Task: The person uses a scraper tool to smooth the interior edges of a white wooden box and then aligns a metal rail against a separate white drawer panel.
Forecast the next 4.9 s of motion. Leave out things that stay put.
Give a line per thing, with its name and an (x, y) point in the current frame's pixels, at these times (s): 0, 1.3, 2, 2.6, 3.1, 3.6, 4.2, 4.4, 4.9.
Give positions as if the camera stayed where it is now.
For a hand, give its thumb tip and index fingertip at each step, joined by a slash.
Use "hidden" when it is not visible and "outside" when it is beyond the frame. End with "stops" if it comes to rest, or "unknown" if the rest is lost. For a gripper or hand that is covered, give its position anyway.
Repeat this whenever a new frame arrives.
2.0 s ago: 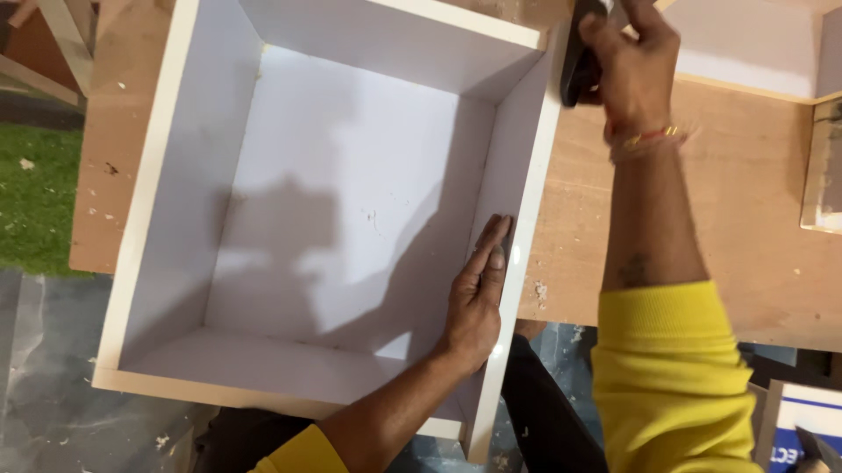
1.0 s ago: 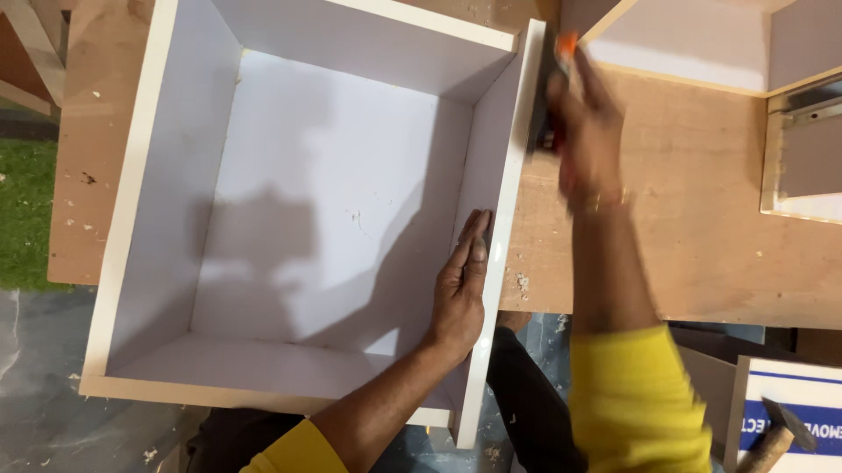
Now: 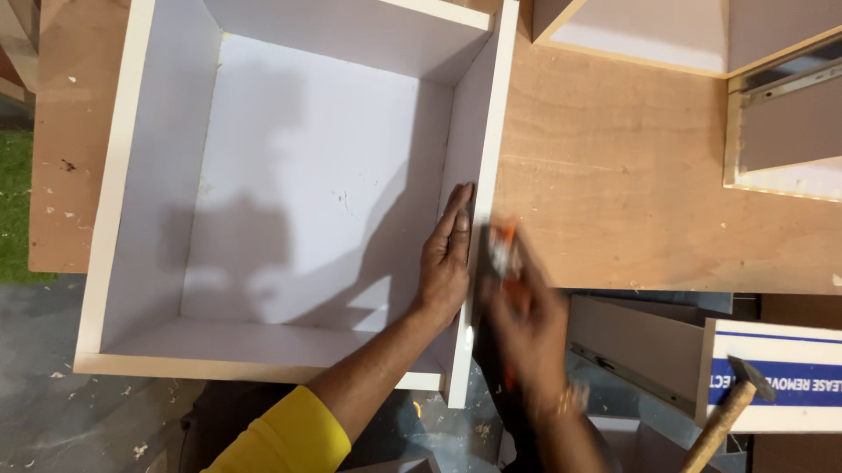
white wooden drawer with metal rail: (297, 187) (295, 201) (307, 164) stops
small hand plane with orange knob and red handle: (503, 279) (523, 281) (586, 271) (582, 255) (575, 255) (572, 258) (576, 259) (578, 260) (570, 265)
left hand: (462, 219)/(470, 188) (470, 226)/(483, 193) (424, 303)/(465, 298) (458, 25)/(499, 15) (419, 136)/(464, 131) (400, 351)/(446, 339) (420, 323)/(446, 280) (425, 328)/(443, 284) (429, 384)/(438, 313)
right hand: (489, 287)/(521, 234) (521, 301)/(549, 254) (614, 270)/(614, 237) (611, 250)/(605, 222) (601, 252)/(595, 225) (600, 256)/(593, 229) (604, 258)/(594, 234) (605, 259)/(594, 236) (584, 258)/(589, 240)

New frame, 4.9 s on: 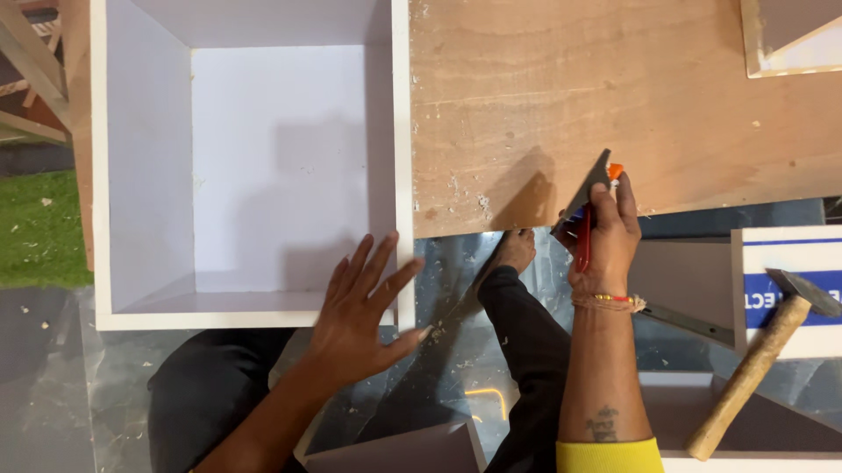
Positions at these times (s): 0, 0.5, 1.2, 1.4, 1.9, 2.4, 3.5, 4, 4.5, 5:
white wooden drawer with metal rail: (254, 138) (270, 141) (267, 133) (272, 134) (251, 167) (251, 167) (193, 203) (247, 293) (283, 309) (295, 308)
small hand plane with orange knob and red handle: (588, 200) (605, 180) (598, 164) (600, 163) (589, 177) stops
left hand: (425, 331)/(417, 260) (445, 264)/(413, 213) (456, 324)/(417, 223) (460, 284)/(422, 221) (344, 273)/(334, 244) (252, 39)/outside (142, 181)/(154, 158) (258, 368)/(316, 357) (327, 359)/(362, 339) (320, 366)/(356, 349)
right hand: (600, 188)/(615, 169) (589, 184)/(635, 149) (583, 176)/(621, 139) (582, 174)/(622, 138) (528, 206)/(578, 179) (462, 330)/(436, 316) (368, 331)/(360, 326) (452, 266)/(458, 259) (522, 228)/(528, 214) (457, 261)/(462, 245)

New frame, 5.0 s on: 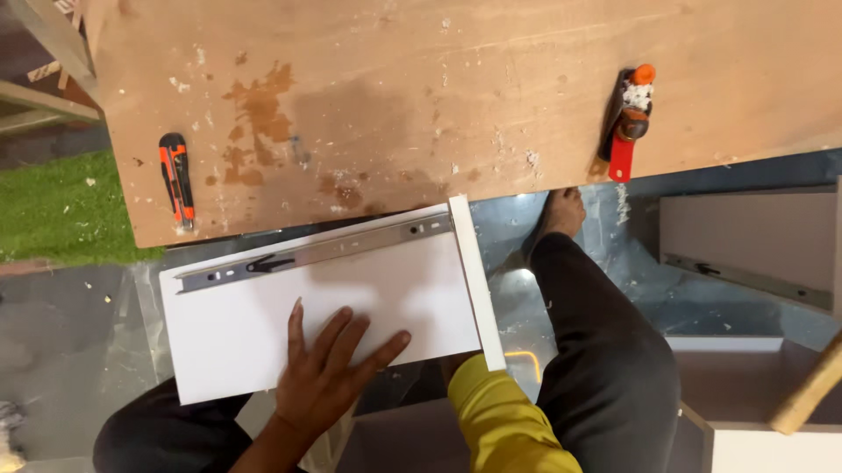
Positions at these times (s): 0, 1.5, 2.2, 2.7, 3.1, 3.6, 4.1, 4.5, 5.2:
white wooden drawer with metal rail: (329, 302) (301, 372) (281, 360) (254, 413) (270, 352) (268, 394) outside stops
small hand plane with orange knob and red handle: (629, 120) (629, 120) (629, 120) (629, 120) (659, 103) (635, 245) (748, 382) outside (723, 452)
left hand: (364, 361)/(401, 341) (161, 327)/(128, 313) (153, 313)/(104, 295) (395, 329)/(351, 291) (392, 311)/(352, 269) (389, 312)/(350, 274) (393, 396)/(324, 356) outside/(682, 453) outside/(702, 426)
right hand: (486, 240)/(490, 223) (517, 338)/(486, 314) (486, 327)/(470, 340) (530, 267)/(526, 259) (623, 117)/(684, 109) (654, 245)/(640, 221) (750, 386)/(776, 336) (689, 454)/(724, 400) (764, 456)/(712, 398)

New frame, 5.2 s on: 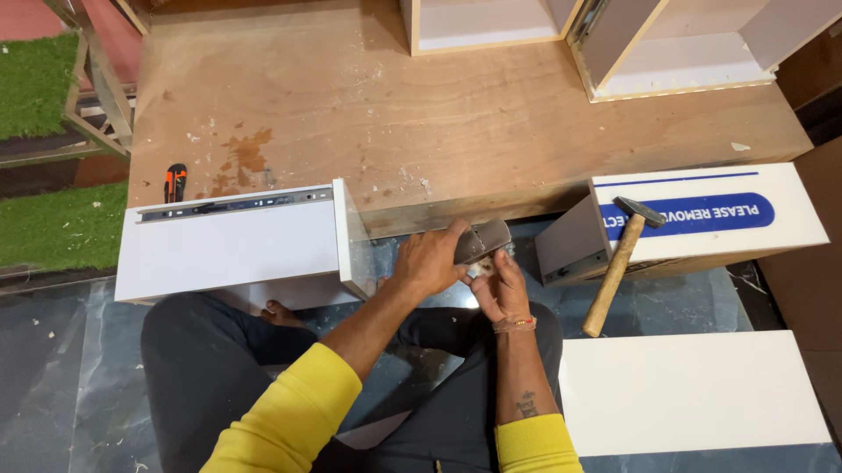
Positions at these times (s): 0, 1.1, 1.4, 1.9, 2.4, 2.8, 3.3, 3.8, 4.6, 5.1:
white wooden drawer with metal rail: (239, 246) (239, 246) (239, 246) (239, 246) (239, 246) (239, 246) (263, 244) (267, 233) stops
small hand plane with orange knob and red handle: (480, 246) (417, 257) (422, 291) (366, 320) (327, 317) (300, 315) (368, 286) (365, 266) (358, 268) (357, 205)
left hand: (465, 272)/(463, 225) (420, 284)/(401, 251) (435, 302)/(417, 255) (377, 344)/(362, 289) (239, 370)/(223, 328) (329, 337)/(324, 306) (358, 206)/(349, 187) stops
right hand: (503, 251)/(482, 236) (469, 294)/(452, 251) (457, 309)/(447, 288) (355, 318)/(363, 277) (231, 341)/(242, 289) (345, 313)/(364, 262) (389, 292)/(406, 252) (387, 291)/(398, 253) (383, 294)/(390, 255) (380, 224)/(388, 190)

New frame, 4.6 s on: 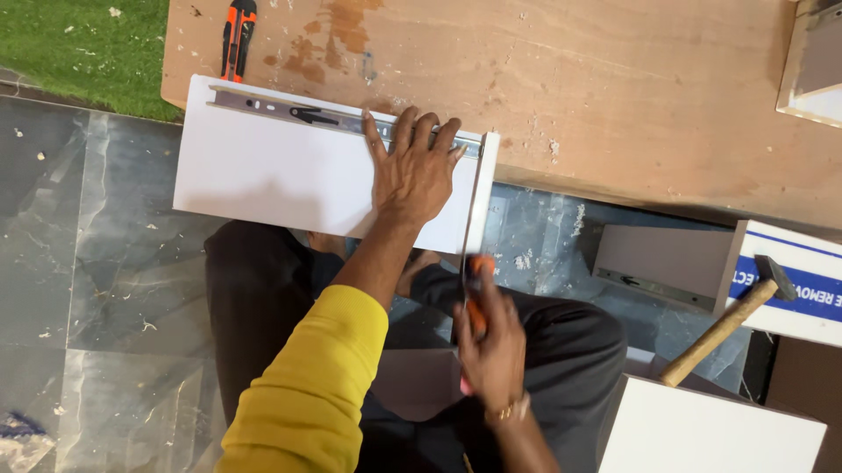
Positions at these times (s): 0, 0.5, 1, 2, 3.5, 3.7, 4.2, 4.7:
small hand plane with orange knob and red handle: (475, 305) (493, 194) (497, 186) (480, 305) (498, 175) (487, 234) (496, 174) (486, 253)
right hand: (462, 297)/(489, 253) (484, 198)/(513, 152) (485, 186)/(515, 138) (473, 290)/(501, 249) (485, 182)/(512, 135) (477, 228)/(505, 179) (483, 177)/(512, 128) (475, 251)/(503, 203)

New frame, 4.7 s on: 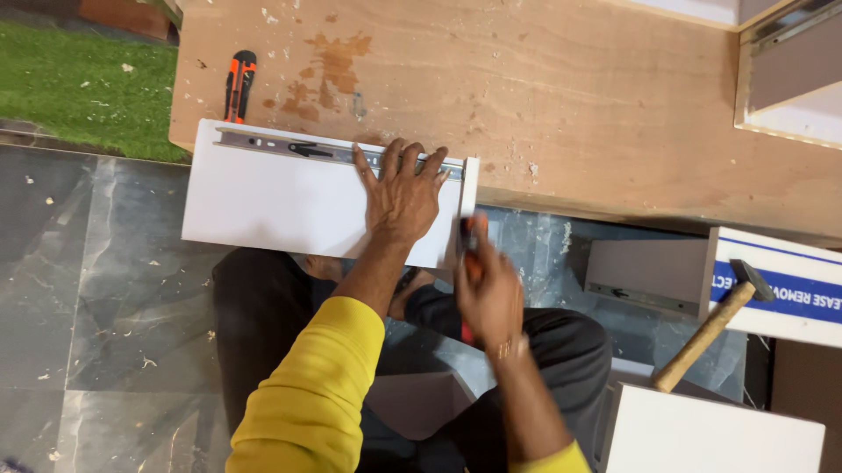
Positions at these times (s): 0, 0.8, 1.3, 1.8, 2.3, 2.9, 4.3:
small hand plane with orange knob and red handle: (470, 263) (474, 195) (533, 351) (496, 418) (508, 424) (496, 404) (496, 365)
left hand: (443, 176)/(441, 150) (442, 175)/(440, 147) (440, 177)/(431, 144) (518, 421)/(500, 347) (500, 395)/(499, 359) (525, 461)/(487, 371) (395, 192)/(384, 147)
right hand: (459, 262)/(481, 217) (468, 203)/(490, 157) (567, 348)/(525, 312) (528, 403)/(484, 396) (535, 405)/(488, 402) (514, 406)/(506, 344) (530, 364)/(496, 327)

